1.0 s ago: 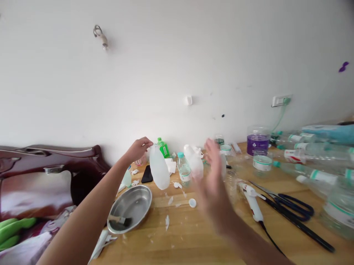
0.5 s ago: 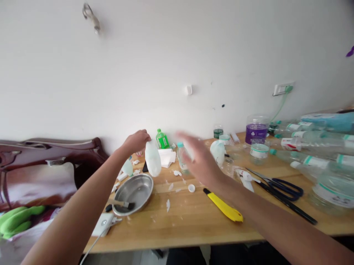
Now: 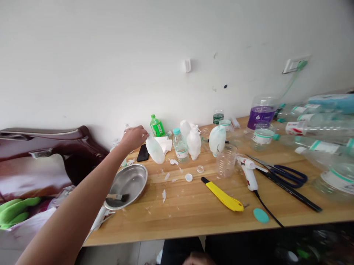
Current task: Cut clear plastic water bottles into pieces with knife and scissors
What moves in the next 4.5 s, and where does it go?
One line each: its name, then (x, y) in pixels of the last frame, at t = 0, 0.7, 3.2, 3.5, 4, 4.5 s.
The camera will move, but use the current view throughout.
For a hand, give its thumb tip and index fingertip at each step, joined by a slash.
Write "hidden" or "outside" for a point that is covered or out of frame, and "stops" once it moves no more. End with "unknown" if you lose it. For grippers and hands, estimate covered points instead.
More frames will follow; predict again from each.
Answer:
left hand: (148, 135)/(147, 137) (154, 136)/(152, 139) (144, 136)/(147, 133) (140, 135)/(143, 137) (150, 138)/(152, 140) (153, 139)/(153, 144)
right hand: (188, 253)/(184, 255) (198, 241)/(194, 234) unknown

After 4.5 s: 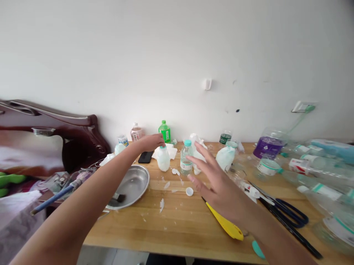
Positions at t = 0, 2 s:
white paper-coated plastic bottle: (163, 159) (177, 151)
left hand: (165, 144)/(163, 149) (155, 184)/(160, 191)
right hand: (196, 174)/(189, 153) (270, 190)/(253, 157)

